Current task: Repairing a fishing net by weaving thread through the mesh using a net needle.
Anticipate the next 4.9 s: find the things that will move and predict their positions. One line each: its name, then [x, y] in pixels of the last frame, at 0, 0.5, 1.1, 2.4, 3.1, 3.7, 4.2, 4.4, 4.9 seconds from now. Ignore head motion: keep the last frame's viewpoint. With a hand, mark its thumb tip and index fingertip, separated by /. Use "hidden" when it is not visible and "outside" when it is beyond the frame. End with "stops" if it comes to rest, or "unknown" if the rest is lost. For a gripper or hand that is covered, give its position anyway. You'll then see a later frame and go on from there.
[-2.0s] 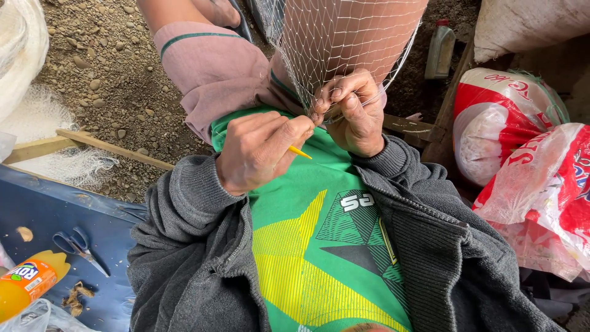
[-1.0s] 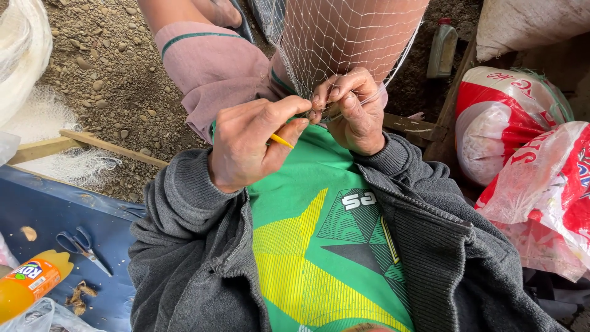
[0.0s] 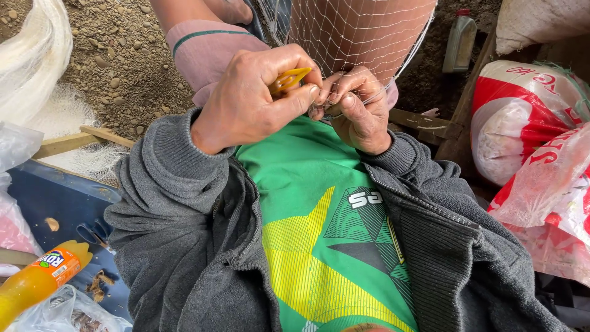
yellow net needle: [286, 81] [284, 76] [283, 95] [316, 110] [36, 29] [6, 9] [64, 16] [90, 20] [158, 29]
white mesh fishing net: [355, 41] [354, 41] [352, 41] [352, 42] [344, 34] [343, 34] [342, 35] [341, 35] [343, 30]
left hand: [312, 90]/[312, 93] [310, 86]/[310, 90] [318, 112]/[311, 75] [343, 151]/[348, 155] outside/[17, 74] outside unknown
right hand: [347, 98]/[338, 97] [345, 97]/[337, 97] [326, 102]/[331, 94] [330, 108]/[330, 103] [333, 101]/[334, 98] [336, 101]/[333, 97] [336, 101]/[333, 97] [333, 100]/[330, 98] [337, 94]/[332, 93]

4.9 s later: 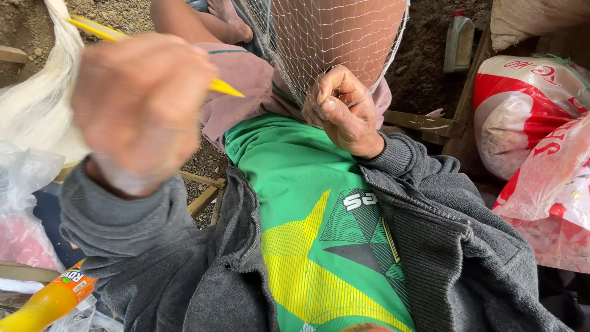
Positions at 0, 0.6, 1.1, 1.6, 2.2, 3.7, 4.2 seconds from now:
yellow net needle: [155, 55] [248, 70] [273, 81] [271, 80] [253, 74] [280, 98] [192, 122]
left hand: [201, 77]/[208, 66] [291, 86]/[301, 84] [293, 87]/[310, 87] [295, 91]/[315, 103] [289, 91]/[301, 93] [312, 155]/[321, 163] [180, 177]/[178, 171]
right hand: [327, 101]/[324, 100] [331, 103]/[328, 102] [331, 101]/[327, 102] [330, 108]/[324, 104] [317, 112]/[322, 111] [315, 125]/[320, 118] [323, 113]/[317, 105]

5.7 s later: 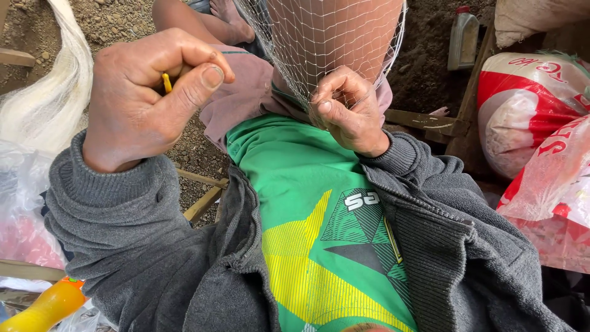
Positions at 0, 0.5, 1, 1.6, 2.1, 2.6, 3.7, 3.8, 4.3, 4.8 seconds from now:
yellow net needle: [167, 84] [163, 120] [173, 114] [174, 118] [175, 105] [307, 164] [282, 102] [282, 101] [287, 101] [302, 100]
left hand: [221, 68]/[225, 78] [212, 104]/[219, 110] [221, 99]/[228, 107] [224, 106]/[232, 111] [224, 92]/[239, 100] [345, 155]/[371, 134] [313, 91]/[311, 89] [314, 91]/[312, 89] [317, 96]/[317, 92] [344, 109]/[346, 91]
right hand: [321, 102]/[323, 101] [319, 106]/[318, 105] [314, 111]/[316, 106] [318, 108]/[323, 104] [325, 102]/[329, 98] [329, 104]/[336, 95] [357, 81]/[341, 88] [357, 80]/[341, 88] [356, 76]/[339, 86] [342, 82]/[331, 89]

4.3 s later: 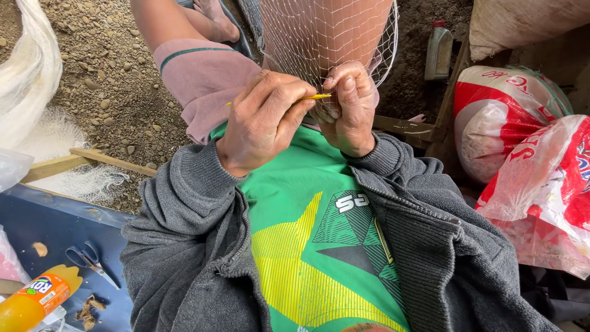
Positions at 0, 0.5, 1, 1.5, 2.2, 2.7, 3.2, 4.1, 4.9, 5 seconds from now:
yellow net needle: [280, 100] [295, 99] [275, 176] [261, 138] [253, 182] [250, 197] [248, 198] [261, 112] [254, 102] [254, 101]
left hand: [311, 96]/[311, 91] [337, 110]/[340, 92] [268, 212]/[274, 214] [284, 125]/[287, 100] [282, 166]/[290, 159] [283, 181]/[289, 174] [279, 192]/[303, 191] [296, 99]/[307, 96] [287, 83]/[294, 86] [292, 82]/[295, 85]
right hand: [348, 78]/[331, 87] [334, 83]/[322, 91] [335, 91]/[319, 89] [324, 101]/[320, 95] [315, 100]/[315, 98] [313, 110]/[307, 104] [301, 120]/[304, 116] [351, 94]/[347, 92] [347, 100]/[343, 97] [347, 100]/[343, 98]

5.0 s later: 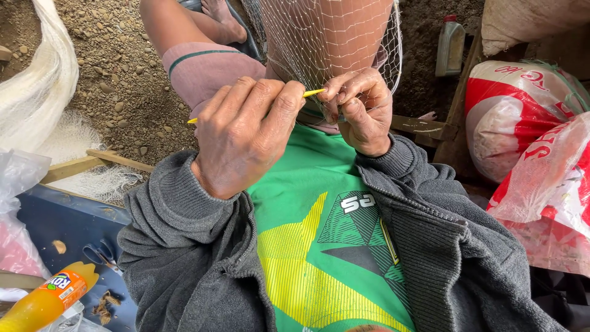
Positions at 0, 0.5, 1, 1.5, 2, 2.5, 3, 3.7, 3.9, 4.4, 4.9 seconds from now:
yellow net needle: [257, 105] [244, 96] [267, 81] [352, 142] [381, 169] [373, 181] [267, 115] [252, 114] [252, 112] [260, 111] [268, 110]
white mesh fishing net: [328, 41] [327, 40] [324, 36] [320, 34] [315, 37] [320, 40] stops
left hand: [294, 86]/[298, 88] [289, 85]/[296, 86] [320, 100]/[338, 90] [383, 177]/[384, 177] [396, 178]/[409, 170] [383, 183]/[400, 178] [262, 114]/[269, 106] [280, 98]/[287, 94] [283, 96]/[289, 94] [293, 103]/[295, 97] [295, 107]/[295, 99]
right hand: [351, 102]/[347, 99] [347, 104]/[343, 100] [341, 103]/[338, 101] [330, 95]/[325, 93] [327, 91]/[320, 91] [315, 105]/[317, 94] [316, 103]/[318, 98] [320, 107]/[323, 103] [319, 108]/[322, 105] [319, 108]/[323, 105] [314, 112]/[320, 106]

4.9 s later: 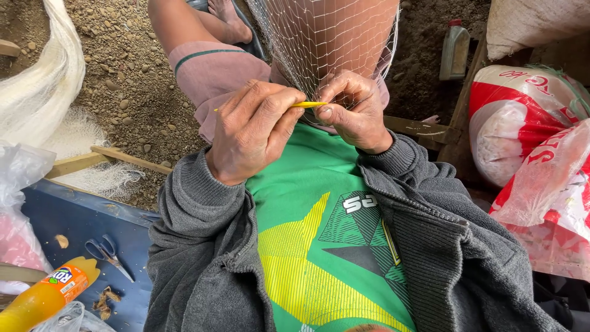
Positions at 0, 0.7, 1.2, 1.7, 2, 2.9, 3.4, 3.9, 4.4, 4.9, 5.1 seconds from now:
yellow net needle: [273, 106] [268, 107] [296, 105] [248, 195] [236, 157] [271, 175] [261, 189] [230, 162] [230, 141] [231, 136] [238, 127]
left hand: [300, 103]/[300, 96] [294, 101]/[298, 98] [327, 121]/[336, 95] [253, 214]/[255, 214] [268, 145]/[264, 123] [294, 154]/[308, 146] [288, 166]/[304, 157] [265, 143]/[280, 138] [264, 129]/[275, 127] [264, 112]/[275, 106] [265, 113]/[258, 79]
right hand: [318, 110]/[324, 104] [317, 117]/[320, 110] [317, 115]/[321, 104] [309, 112]/[312, 104] [309, 116]/[312, 104] [312, 115]/[315, 104] [314, 113]/[318, 108] [318, 114]/[318, 109] [315, 114]/[318, 110] [322, 108]/[320, 100] [330, 100]/[324, 88]

